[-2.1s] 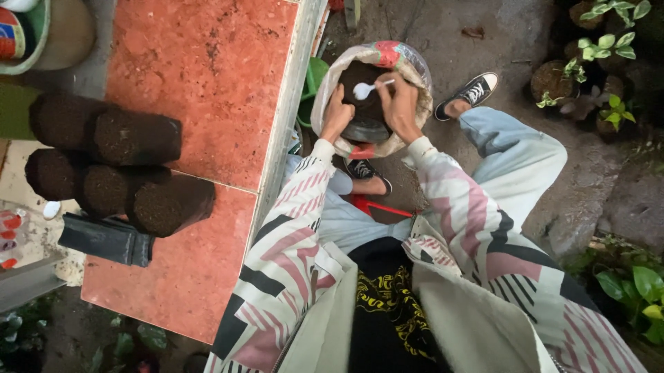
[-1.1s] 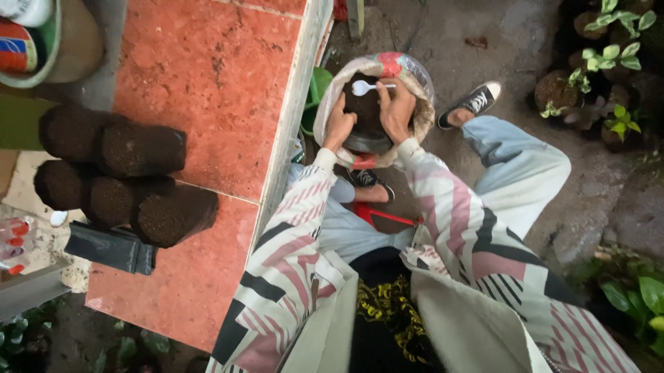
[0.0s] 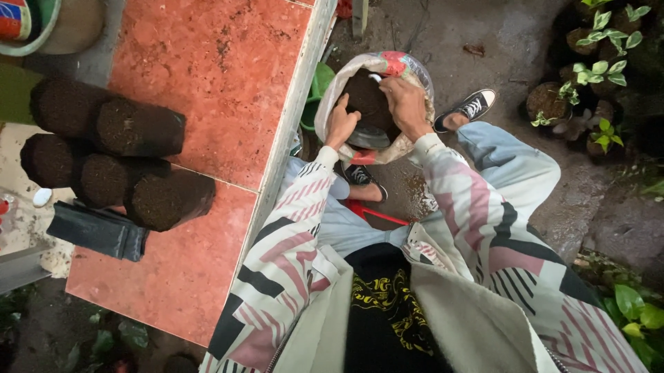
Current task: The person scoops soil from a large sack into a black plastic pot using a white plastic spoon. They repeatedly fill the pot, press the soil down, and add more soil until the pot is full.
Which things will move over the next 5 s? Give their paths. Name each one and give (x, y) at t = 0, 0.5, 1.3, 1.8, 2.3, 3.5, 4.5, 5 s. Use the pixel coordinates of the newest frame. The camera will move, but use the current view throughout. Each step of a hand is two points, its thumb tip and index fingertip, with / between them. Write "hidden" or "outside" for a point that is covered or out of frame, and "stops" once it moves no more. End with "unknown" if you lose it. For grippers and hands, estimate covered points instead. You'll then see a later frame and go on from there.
white plastic spoon: (378, 79) (378, 89) (378, 95) (377, 92) (370, 100) (377, 87) (377, 89) (377, 98)
left hand: (358, 114)/(346, 93) (348, 123)/(347, 96) (344, 124)/(345, 96) (343, 124)/(345, 96) (344, 126)/(345, 97) (348, 128)/(343, 96) (350, 127)/(344, 95) (353, 125)/(349, 101)

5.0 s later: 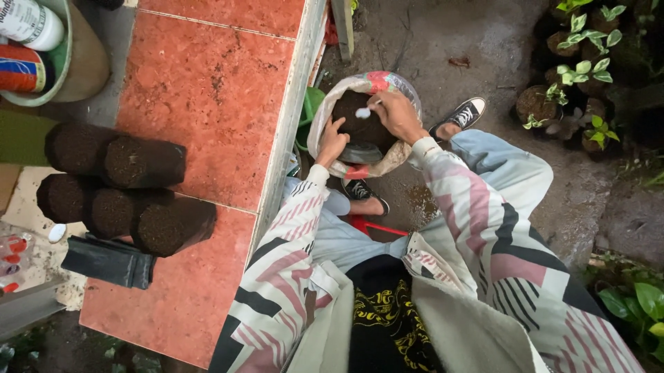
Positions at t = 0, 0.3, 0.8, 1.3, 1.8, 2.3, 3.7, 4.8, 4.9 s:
white plastic spoon: (368, 110) (366, 120) (356, 117) (359, 107) (361, 99) (372, 99) (361, 107) (364, 109) (365, 98)
left hand: (349, 138)/(344, 116) (345, 136)/(339, 114) (343, 136)/(336, 112) (346, 137)/(336, 112) (344, 137)/(335, 113) (345, 137)/(337, 112) (343, 139)/(335, 116) (342, 148)/(333, 121) (334, 153)/(330, 127)

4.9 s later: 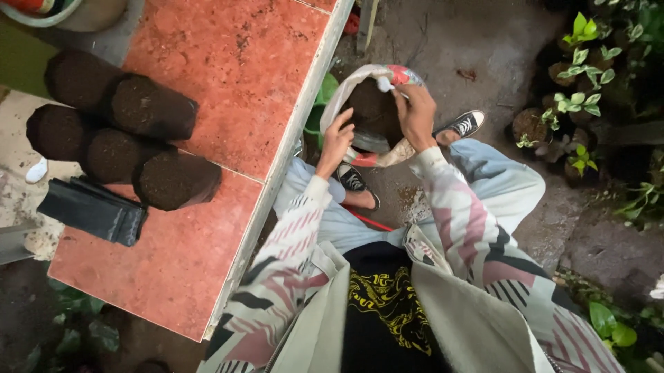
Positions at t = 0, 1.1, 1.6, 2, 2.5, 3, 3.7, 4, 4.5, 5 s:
white plastic spoon: (388, 86) (311, 71) (298, 70) (286, 69) stops
round dark shallow dish: (370, 142) (370, 142) (370, 142) (370, 142) (365, 132) (381, 134) (368, 140) stops
left hand: (351, 134)/(351, 108) (349, 171)/(353, 155) (346, 173)/(346, 156) (347, 154)/(324, 141) (354, 149)/(334, 138) (352, 162)/(352, 159) (346, 162)/(348, 159) (349, 161)/(351, 162) (347, 161)/(349, 159) (352, 160)/(353, 158)
right hand: (395, 90)/(395, 86) (327, 85)/(332, 87) unknown

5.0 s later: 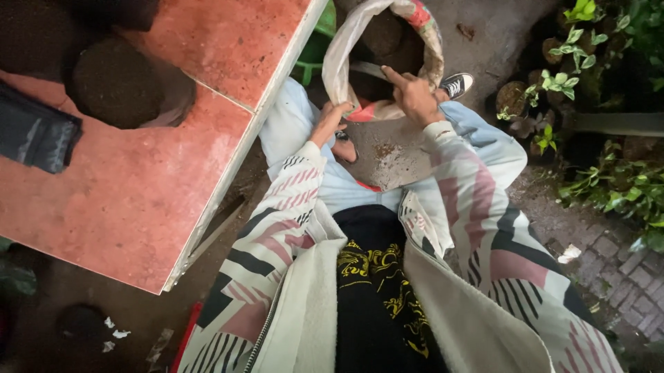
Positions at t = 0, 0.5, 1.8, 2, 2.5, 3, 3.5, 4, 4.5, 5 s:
round dark shallow dish: (371, 79) (372, 79) (378, 72) (382, 65) (397, 62) (411, 88) (415, 87) (413, 98) (429, 76) (422, 55)
left hand: (351, 104)/(348, 103) (350, 103)/(347, 99) (346, 106)/(346, 103) (345, 106)/(346, 104) (344, 102)/(335, 89) (345, 101)/(339, 89) (341, 100)/(335, 89) (360, 86)/(367, 71) (372, 67)/(368, 39) (372, 66)/(368, 37)
right hand: (398, 86)/(383, 65) (398, 84)/(384, 60) (409, 74)/(403, 52) (411, 72)/(407, 50) (422, 81)/(425, 63) (434, 110)/(440, 93) (436, 110)/(448, 90) (435, 116)/(442, 101) (453, 92)/(456, 81) (449, 64)/(451, 49)

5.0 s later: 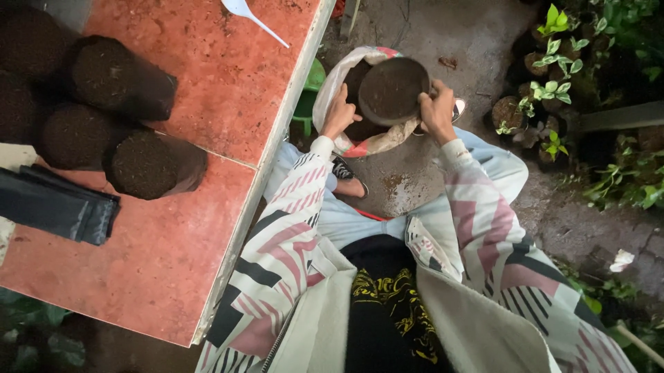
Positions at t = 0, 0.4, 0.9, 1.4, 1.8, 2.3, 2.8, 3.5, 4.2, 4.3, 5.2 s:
round dark shallow dish: (394, 91) (389, 88) (387, 82) (384, 77) (387, 74) (398, 76) (402, 73) (406, 68) (403, 71) (402, 72) (388, 64)
right hand: (421, 94)/(420, 82) (419, 89)/(418, 76) (415, 81)/(415, 71) (412, 77)/(413, 67) (415, 73)/(415, 62) (428, 78)/(429, 64) (427, 79)/(431, 61) (433, 86)/(436, 71) (427, 87)/(433, 79) (427, 87)/(433, 78) (413, 83)/(418, 71)

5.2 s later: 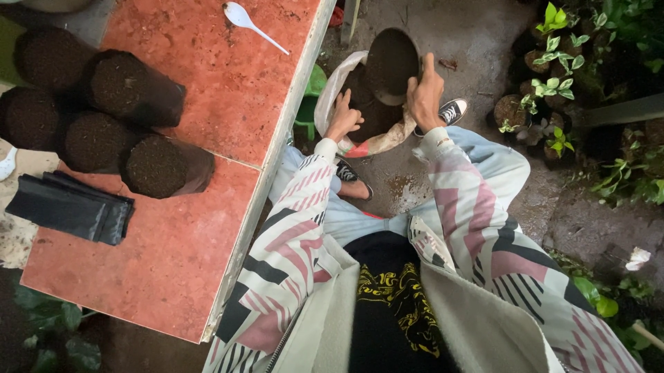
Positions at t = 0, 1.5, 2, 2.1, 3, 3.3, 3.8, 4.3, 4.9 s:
round dark shallow dish: (392, 66) (391, 65) (391, 64) (390, 63) (361, 122) (353, 121) (348, 121) stops
left hand: (358, 115)/(349, 89) (357, 115)/(348, 88) (357, 114)/(347, 90) (357, 115)/(347, 90) (341, 136)/(326, 135) (334, 139)/(328, 136) (341, 133)/(325, 135) (334, 137)/(328, 138) (334, 138)/(333, 137)
right hand: (418, 83)/(422, 72) (416, 82)/(417, 69) (416, 82)/(418, 70) (416, 82)/(417, 68) (384, 126)/(369, 112) (360, 136)/(352, 111) (363, 136)/(352, 113) (360, 132)/(351, 113) (366, 123)/(356, 104)

